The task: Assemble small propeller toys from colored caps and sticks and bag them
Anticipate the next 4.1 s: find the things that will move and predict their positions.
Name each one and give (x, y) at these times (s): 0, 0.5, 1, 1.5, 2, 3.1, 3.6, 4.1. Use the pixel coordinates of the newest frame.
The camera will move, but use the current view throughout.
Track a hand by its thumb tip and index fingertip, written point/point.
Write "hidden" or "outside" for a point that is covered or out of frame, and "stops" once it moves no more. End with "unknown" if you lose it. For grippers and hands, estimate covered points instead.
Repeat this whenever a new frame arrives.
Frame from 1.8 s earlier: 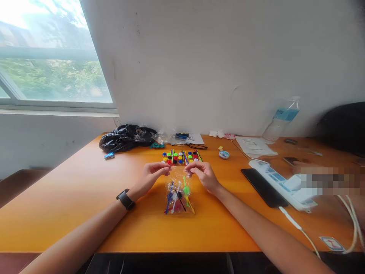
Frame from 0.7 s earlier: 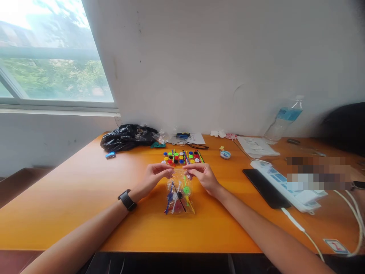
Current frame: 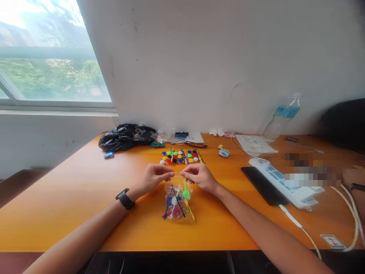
clear plastic bag of propeller toys: (178, 200) (176, 193) (177, 192) (179, 199) (178, 190) (176, 190) (184, 203) (182, 196)
left hand: (175, 174)/(174, 175) (170, 173)/(170, 172) (171, 172)/(169, 173) (176, 176)/(176, 178) (171, 173)/(170, 174) (173, 172)/(167, 178) (180, 180)/(176, 186) (178, 178)/(171, 182)
right hand: (181, 174)/(182, 177) (188, 172)/(183, 170) (186, 172)/(184, 172) (179, 176)/(179, 175) (188, 173)/(184, 170) (187, 172)/(190, 175) (180, 181)/(183, 185) (183, 178)/(188, 181)

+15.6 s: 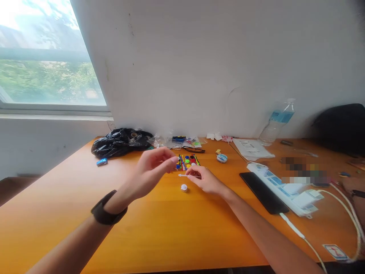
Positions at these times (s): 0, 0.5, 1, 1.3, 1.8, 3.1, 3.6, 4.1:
white propeller stick: (186, 176) (182, 186) (180, 186) (181, 185) (182, 186) hidden hidden hidden
left hand: (176, 161)/(175, 169) (184, 190)/(181, 187) (183, 190)/(182, 188) (183, 189)/(182, 188) (183, 189)/(181, 192) (185, 188)/(180, 192) (185, 189)/(181, 193) (183, 187)/(182, 189)
right hand: (188, 176)/(186, 177) (183, 185)/(185, 182) (182, 185)/(185, 185) (182, 184)/(184, 184) (182, 185)/(184, 185) (183, 183)/(181, 183) stops

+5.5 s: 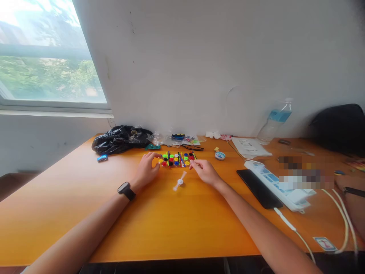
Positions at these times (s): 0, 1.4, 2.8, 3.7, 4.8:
white round cap: (180, 182) (180, 182) (180, 182) (180, 181) (186, 176)
white propeller stick: (180, 181) (180, 181) (180, 181) (179, 182) (186, 177)
yellow round cap: (160, 161) (161, 184) stops
left hand: (158, 163)/(162, 159) (164, 166)/(167, 160) (166, 169)/(168, 171) (164, 167)/(164, 169) (163, 167)/(166, 168)
right hand: (189, 160)/(191, 171) (188, 165)/(195, 175) (186, 167)/(193, 177) (181, 182)/(180, 183) (188, 176)/(188, 178)

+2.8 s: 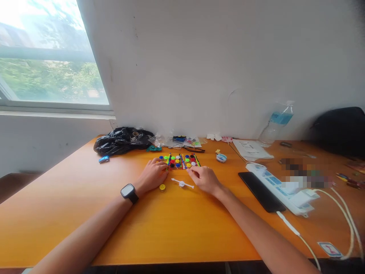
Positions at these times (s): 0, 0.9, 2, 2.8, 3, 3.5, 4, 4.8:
white round cap: (182, 183) (182, 183) (188, 178) (192, 175) (192, 175) hidden hidden hidden
white propeller stick: (182, 183) (181, 184) (188, 179) (192, 175) (192, 175) hidden hidden hidden
yellow round cap: (163, 186) (163, 186) (163, 186) (162, 186) (163, 186) (172, 184) (181, 182) (181, 182)
yellow propeller stick: (169, 163) (169, 164) (169, 164) (167, 166) (167, 166) (170, 164) (179, 177) (180, 177)
left hand: (168, 171)/(170, 172) (166, 168)/(166, 171) (165, 169)/(168, 169) (163, 166)/(164, 169) (163, 166)/(164, 168) (169, 167)/(171, 165) (180, 178)/(179, 180) (178, 178)/(180, 177)
right hand: (188, 169)/(195, 179) (183, 184)/(182, 185) (189, 178)/(190, 180) (169, 207)/(161, 190) (171, 207)/(163, 188) (180, 190)/(177, 188) (195, 171)/(193, 172) (183, 179)/(183, 177)

